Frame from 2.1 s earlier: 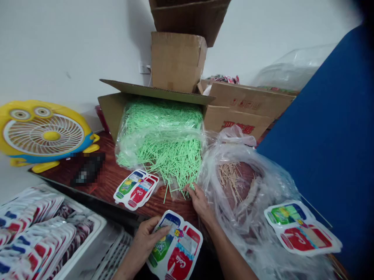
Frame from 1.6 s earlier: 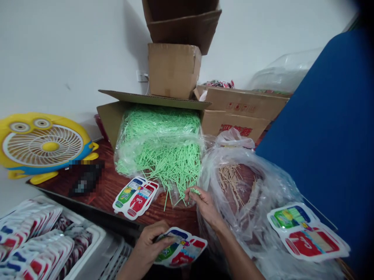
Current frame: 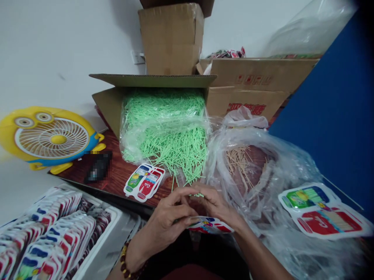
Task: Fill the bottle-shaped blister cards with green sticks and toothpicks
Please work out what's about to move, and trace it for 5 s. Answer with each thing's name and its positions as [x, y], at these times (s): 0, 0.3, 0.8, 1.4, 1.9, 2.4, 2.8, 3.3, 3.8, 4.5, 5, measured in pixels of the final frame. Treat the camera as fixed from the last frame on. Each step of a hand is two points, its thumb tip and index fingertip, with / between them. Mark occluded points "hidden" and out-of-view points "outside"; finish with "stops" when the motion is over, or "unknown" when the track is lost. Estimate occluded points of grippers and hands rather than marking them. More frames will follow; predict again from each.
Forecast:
bottle-shaped blister card: [209, 226] [208, 224] [192, 214] [199, 231] [207, 233] [212, 228] [208, 202] [203, 198] [204, 199] [208, 191] [211, 189]
bunch of green sticks: [199, 195] [199, 195] [212, 178] [214, 184] [224, 182] [222, 189] [203, 170] [191, 183] [193, 183] [198, 179] [201, 179]
left hand: [194, 218]/[201, 222] [195, 215]/[201, 219] [191, 201]/[191, 206] [199, 203]/[194, 204] [202, 206]/[200, 214] [206, 202]/[205, 209] [197, 185]/[198, 186] [192, 182]/[193, 183] [195, 180]/[195, 183] [203, 187]/[205, 181] [204, 185]/[206, 182]
right hand: [195, 196]/[185, 200] [195, 196]/[187, 202] [209, 173]/[206, 177] [215, 177]/[211, 174] [227, 176]/[223, 173] [221, 184]/[216, 182] [210, 163]/[202, 159] [202, 168]/[192, 171] [203, 173]/[197, 180] [207, 174]/[203, 179] [210, 178]/[206, 174]

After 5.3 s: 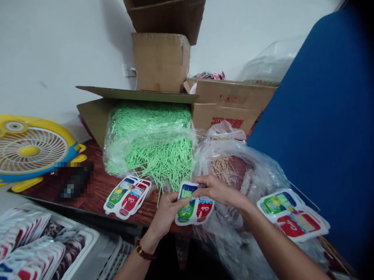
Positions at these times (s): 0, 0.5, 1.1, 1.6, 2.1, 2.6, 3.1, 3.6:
bottle-shaped blister card: [195, 205] [197, 207] [196, 208] [196, 216] [211, 218] [212, 208] [213, 200] [209, 207]
bunch of green sticks: [187, 194] [189, 197] [188, 197] [187, 205] hidden hidden hidden hidden
left hand: [191, 199]/[192, 199] [191, 200]/[194, 200] [192, 203]/[193, 200] [199, 209]/[198, 205] [218, 213]/[211, 211] [215, 206]/[209, 207] unknown
right hand: [195, 193]/[195, 194] [196, 195]/[197, 196] [191, 191]/[197, 196] [200, 205]/[199, 206] [213, 206]/[214, 208] [213, 196]/[216, 201] [213, 191]/[218, 198] [252, 176]/[251, 180]

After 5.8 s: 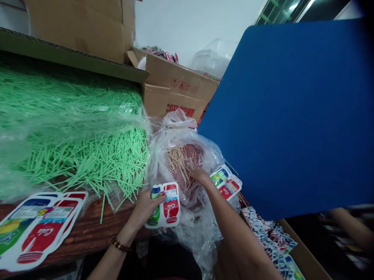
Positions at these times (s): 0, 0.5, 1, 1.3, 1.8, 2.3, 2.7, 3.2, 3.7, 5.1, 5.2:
bottle-shaped blister card: [164, 205] [163, 205] [164, 205] [164, 205] [165, 206] [162, 209] [163, 212] [164, 212] [160, 214] [156, 225] [156, 224]
bunch of tan toothpicks: hidden hidden [187, 170] [196, 168] [190, 164] [182, 175] [181, 178] [189, 182] [188, 189] [173, 189] [169, 192]
left hand: [167, 195]/[165, 197] [168, 195]/[167, 196] [168, 195]/[166, 195] [169, 195]/[166, 194] [169, 195]/[166, 197] [166, 199]/[162, 201] [167, 201]/[163, 204] [167, 201]/[164, 204] [162, 205]/[161, 206] [163, 210]/[161, 208] [163, 210]/[161, 206]

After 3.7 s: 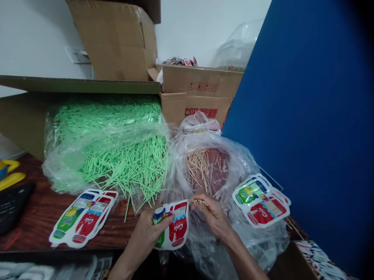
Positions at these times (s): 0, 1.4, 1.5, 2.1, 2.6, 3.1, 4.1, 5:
bottle-shaped blister card: [171, 226] [165, 237] [165, 236] [165, 238] [167, 235] [168, 237] [173, 247] [168, 227]
bunch of tan toothpicks: [200, 202] [181, 200] [176, 203] [177, 202] [177, 203] [184, 199] [193, 202] [179, 218]
left hand: [174, 216]/[173, 216] [172, 222]/[172, 218] [172, 222]/[173, 216] [172, 221]/[173, 214] [176, 222]/[175, 225] [174, 221]/[174, 225] [179, 229]/[185, 217] [175, 216]/[175, 217]
right hand: [196, 202]/[190, 203] [180, 204]/[178, 208] [176, 206]/[177, 213] [179, 207]/[178, 213] [177, 209]/[179, 215] [181, 206]/[182, 210] [188, 201]/[185, 199] [187, 206]/[178, 207]

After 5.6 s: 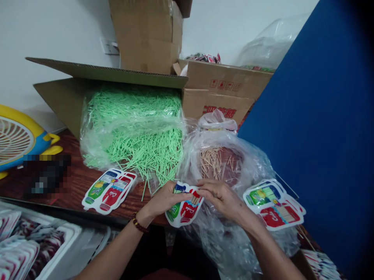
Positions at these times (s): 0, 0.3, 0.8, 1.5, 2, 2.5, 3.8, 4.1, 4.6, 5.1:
bottle-shaped blister card: [184, 205] [188, 202] [207, 198] [225, 199] [244, 197] hidden [271, 208] stops
bunch of tan toothpicks: [193, 199] [200, 193] [224, 195] hidden hidden hidden hidden hidden hidden hidden
left hand: [192, 197]/[189, 202] [196, 194]/[193, 195] [214, 191]/[210, 191] [237, 195]/[233, 193] [239, 193]/[237, 187] [188, 190]/[189, 183] [106, 179]/[101, 175] stops
right hand: [202, 192]/[196, 197] [202, 197]/[199, 188] [226, 198]/[221, 189] [242, 205]/[241, 196] [265, 204]/[263, 200] unknown

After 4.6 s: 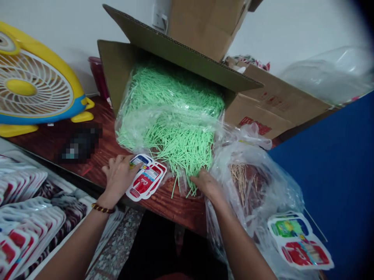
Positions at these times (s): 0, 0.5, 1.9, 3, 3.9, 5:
bottle-shaped blister card: [141, 177] [141, 178] [171, 181] [192, 226] [199, 245] [205, 243]
bunch of green sticks: [195, 179] [199, 175] [206, 171] [212, 172] [196, 183] [216, 179]
left hand: [141, 163]/[136, 157] [140, 162]/[135, 156] [163, 172]/[158, 165] [183, 202]/[179, 199] [191, 217]/[188, 221] [196, 211]/[195, 215]
right hand: [194, 177]/[200, 175] [200, 176]/[200, 173] [203, 171]/[201, 167] [210, 170]/[205, 168] [205, 184]/[195, 186] [219, 175]/[215, 173]

